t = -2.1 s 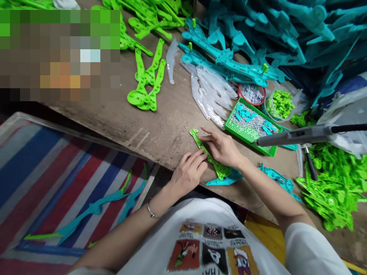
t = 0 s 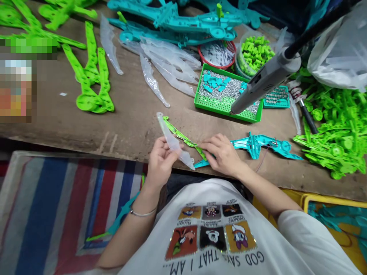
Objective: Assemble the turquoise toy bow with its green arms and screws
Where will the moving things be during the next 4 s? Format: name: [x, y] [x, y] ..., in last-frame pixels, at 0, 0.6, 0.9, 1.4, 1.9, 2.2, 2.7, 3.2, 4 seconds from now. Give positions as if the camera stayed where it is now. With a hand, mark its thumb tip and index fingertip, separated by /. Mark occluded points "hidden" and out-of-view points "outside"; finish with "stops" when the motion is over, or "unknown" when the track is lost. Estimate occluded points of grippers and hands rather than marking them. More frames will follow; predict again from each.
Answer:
translucent plastic blade: [174, 144] [176, 145] [174, 148] [181, 142] [178, 138] [179, 139] [181, 141] [181, 141] [184, 143]
left hand: [181, 150]/[175, 138] [183, 151]/[179, 143] [181, 153]/[174, 145] [187, 148]/[168, 133] [187, 145]/[160, 128] [189, 146]/[163, 128] [188, 145]/[167, 124] [188, 144]/[171, 120] [187, 152]/[194, 143]
right hand: [206, 152]/[199, 148] [200, 148]/[201, 149] [201, 146]/[193, 142] [198, 144]/[191, 143] [200, 144]/[190, 144] [199, 144]/[190, 144] [199, 145]/[190, 145] [198, 144]/[190, 145] [215, 133]/[206, 130]

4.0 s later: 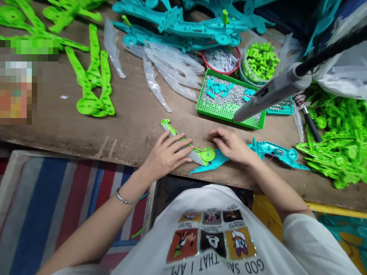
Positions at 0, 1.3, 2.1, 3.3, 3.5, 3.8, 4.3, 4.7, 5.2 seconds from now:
green bow arm cover: [106, 86] [106, 86] [106, 86] [104, 81] [90, 77] [137, 115] [199, 124] [181, 138] [181, 138]
left hand: [188, 158]/[195, 149] [188, 159]/[195, 148] [190, 158]/[193, 141] [117, 92]/[106, 96] [100, 86]/[95, 90] [153, 128]/[137, 116] [160, 130]/[157, 115] [156, 119]/[156, 110] [157, 119]/[158, 111]
right hand: [217, 140]/[208, 137] [240, 152]/[232, 143] [213, 160]/[201, 151] [216, 151]/[204, 143] [222, 141]/[211, 132] [197, 140]/[190, 129] [209, 140]/[200, 126] [191, 152]/[186, 141] [189, 149]/[184, 140]

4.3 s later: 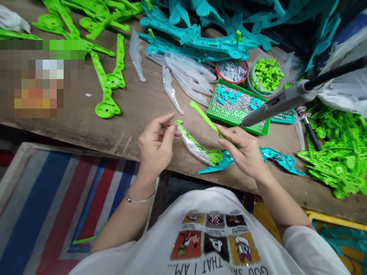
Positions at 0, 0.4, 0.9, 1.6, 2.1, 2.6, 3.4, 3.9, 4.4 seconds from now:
turquoise toy bow body: [264, 154] [264, 154] [264, 154] [264, 154] [264, 154] [264, 154] [265, 149] [264, 146] [276, 148]
translucent plastic blade: [193, 148] [193, 148] [193, 148] [193, 148] [193, 148] [189, 148] [181, 151] [185, 149] [195, 143]
green bow arm cover: [213, 126] [192, 139] [191, 139] [195, 144] [194, 145] [196, 145] [191, 144] [193, 143] [204, 141]
left hand: [176, 129]/[174, 116] [169, 121]/[169, 112] [170, 120]/[171, 113] [180, 124]/[173, 115] [181, 123]/[177, 122] [209, 156]/[206, 151] [207, 159]/[202, 151] [221, 165]/[213, 159] [207, 146]/[206, 137]
right hand: [221, 141]/[213, 128] [200, 153]/[196, 142] [198, 150]/[193, 141] [187, 142]/[188, 132] [186, 144]/[186, 143] [187, 145]/[186, 142] [217, 166]/[212, 157] [218, 162]/[215, 156] [222, 152]/[216, 151]

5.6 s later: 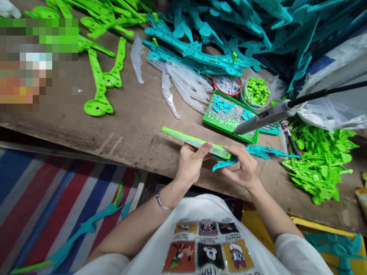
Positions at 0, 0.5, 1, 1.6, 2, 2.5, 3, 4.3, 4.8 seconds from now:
turquoise toy bow body: [256, 151] [258, 151] [256, 154] [256, 155] [255, 155] [261, 154] [273, 153] [265, 159] [264, 159]
translucent plastic blade: [192, 143] [195, 142] [193, 147] [189, 149] [188, 149] [197, 145] [197, 137] [197, 146] [196, 149]
green bow arm cover: [196, 140] [198, 139] [199, 144] [200, 148] [197, 147] [204, 141] [199, 145] stops
left hand: [211, 143]/[208, 146] [214, 143]/[210, 146] [195, 139]/[201, 141] [203, 146]/[206, 149] [216, 160]/[207, 152] [211, 153]/[210, 147] [218, 144]/[221, 141] [215, 150]/[213, 143] [213, 153]/[210, 146]
right hand: [223, 164]/[225, 149] [225, 163]/[229, 148] [219, 163]/[223, 150] [217, 169]/[216, 160] [217, 173]/[217, 163] [226, 161]/[227, 145] [235, 142]/[230, 132] [226, 160]/[228, 145] [225, 164]/[228, 150]

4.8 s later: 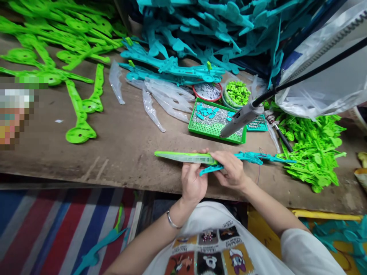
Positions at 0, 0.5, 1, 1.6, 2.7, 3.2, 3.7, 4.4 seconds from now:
turquoise toy bow body: [252, 157] [251, 156] [250, 156] [255, 148] [253, 146] [252, 149] [252, 149] [255, 153]
translucent plastic blade: [183, 159] [182, 160] [181, 159] [181, 155] [181, 159] [181, 162] [182, 164] [184, 171]
green bow arm cover: [188, 154] [185, 155] [185, 154] [185, 159] [184, 164] [184, 167] [185, 170] [187, 175]
left hand: [200, 160]/[197, 154] [198, 171]/[195, 153] [196, 168]/[195, 152] [213, 154]/[210, 145] [213, 156]/[209, 147] [212, 157]/[208, 150] [211, 160]/[208, 153] [206, 168]/[201, 159]
right hand: [214, 169]/[212, 155] [213, 169]/[209, 157] [212, 168]/[208, 155] [214, 151]/[211, 141] [212, 151]/[209, 143] [210, 151]/[209, 147] [210, 154]/[208, 148] [218, 164]/[214, 153]

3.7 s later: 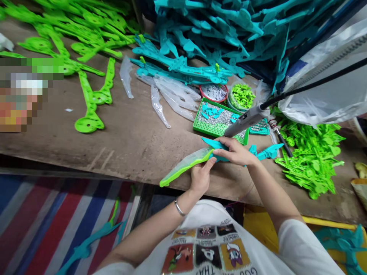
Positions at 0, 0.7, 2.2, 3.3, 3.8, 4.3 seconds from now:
turquoise toy bow body: [253, 150] [256, 155] [245, 158] [241, 155] [240, 159] [240, 159]
translucent plastic blade: [185, 160] [187, 167] [182, 156] [175, 148] [181, 153] [180, 153]
green bow arm cover: [188, 167] [190, 171] [188, 154] [181, 147] [188, 152] [186, 151]
gray electric screwdriver: [247, 120] [247, 120] [247, 120] [247, 120] [250, 111] [256, 103]
left hand: [213, 159]/[211, 152] [208, 166]/[203, 158] [206, 171]/[199, 159] [195, 164]/[185, 156] [197, 163]/[191, 161] [178, 155]/[160, 142]
right hand: [213, 152]/[211, 147] [220, 163]/[217, 151] [217, 170]/[211, 164] [217, 154]/[218, 151] [226, 125]/[238, 110] [230, 113]/[234, 106]

